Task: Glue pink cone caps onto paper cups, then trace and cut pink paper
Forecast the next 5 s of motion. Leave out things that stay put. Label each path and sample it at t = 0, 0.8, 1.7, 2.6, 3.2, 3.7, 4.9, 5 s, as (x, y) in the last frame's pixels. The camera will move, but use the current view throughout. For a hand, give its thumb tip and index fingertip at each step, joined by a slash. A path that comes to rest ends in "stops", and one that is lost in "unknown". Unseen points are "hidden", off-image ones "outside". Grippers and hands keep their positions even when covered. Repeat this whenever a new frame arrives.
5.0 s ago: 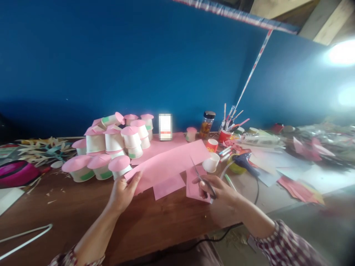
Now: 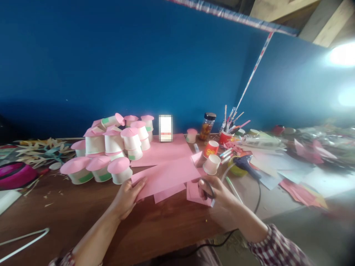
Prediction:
black-handled scissors: (203, 183) (200, 200) (183, 193) (182, 191) (181, 191) (182, 190) (191, 190) (198, 194)
pink paper strip: (166, 175) (157, 165) (160, 169) (161, 169) (155, 180) (155, 178) (156, 181) (156, 181)
pink paper square: hidden hidden hidden hidden (184, 164) (184, 164) (190, 171) (190, 171)
left hand: (150, 177)/(149, 180) (143, 173)/(139, 181) (144, 175)/(147, 177) (145, 175)/(148, 178) (149, 177)/(153, 173) (148, 176)/(152, 172) (151, 179)/(147, 189) (150, 179)/(146, 187)
right hand: (199, 180)/(204, 194) (196, 203)/(191, 204) (178, 199)/(179, 204) (176, 198)/(176, 198) (174, 193)/(174, 194) (174, 192)/(175, 196) (185, 192)/(185, 193) (192, 196)/(191, 196)

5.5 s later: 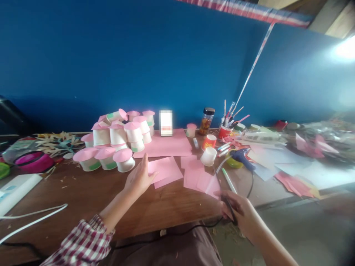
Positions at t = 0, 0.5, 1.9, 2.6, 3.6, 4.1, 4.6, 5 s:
black-handled scissors: (225, 201) (241, 207) (245, 215) (243, 221) (168, 100) (177, 127) (183, 146) (178, 152)
pink paper strip: (161, 169) (163, 172) (148, 171) (141, 173) stops
pink paper square: (189, 161) (189, 161) (173, 164) (174, 164) hidden hidden (168, 152) (164, 151)
pile of pink paper squares: (200, 180) (206, 183) (184, 183) (178, 186) stops
pink paper rectangle: (171, 177) (171, 177) (155, 175) hidden hidden hidden (158, 177) (158, 177)
left hand: (156, 170)/(147, 153) (204, 181)/(206, 183) (183, 176)/(185, 175) (192, 187)/(188, 171) unknown
right hand: (216, 202)/(213, 195) (234, 210)/(228, 202) (241, 218)/(233, 211) (239, 224)/(229, 217) (170, 100)/(167, 118) unknown

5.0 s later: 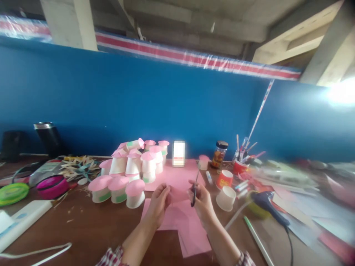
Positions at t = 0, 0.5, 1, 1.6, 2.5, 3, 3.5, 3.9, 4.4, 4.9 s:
black-handled scissors: (195, 190) (193, 193) (190, 194) (179, 204) (180, 205) (180, 204) (182, 203) stops
pink paper square: (179, 186) (178, 188) (176, 185) (166, 184) stops
left hand: (172, 185)/(169, 188) (179, 190)/(176, 188) (178, 191)/(177, 193) (170, 186)/(168, 191) (171, 187)/(171, 191) (171, 187)/(171, 194) (173, 188)/(174, 194) (173, 188)/(173, 194) (172, 187)/(170, 197) (173, 188)/(172, 197)
right hand: (185, 191)/(188, 182) (184, 192)/(188, 187) (181, 196)/(184, 190) (174, 207)/(171, 203) (172, 208)/(171, 205) (172, 205)/(172, 203) (174, 207)/(177, 209) stops

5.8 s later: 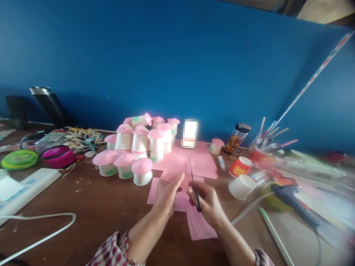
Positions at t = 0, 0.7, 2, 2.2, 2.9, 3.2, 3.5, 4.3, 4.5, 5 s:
left hand: (184, 172)/(183, 178) (183, 172)/(181, 178) (180, 171)/(176, 173) stops

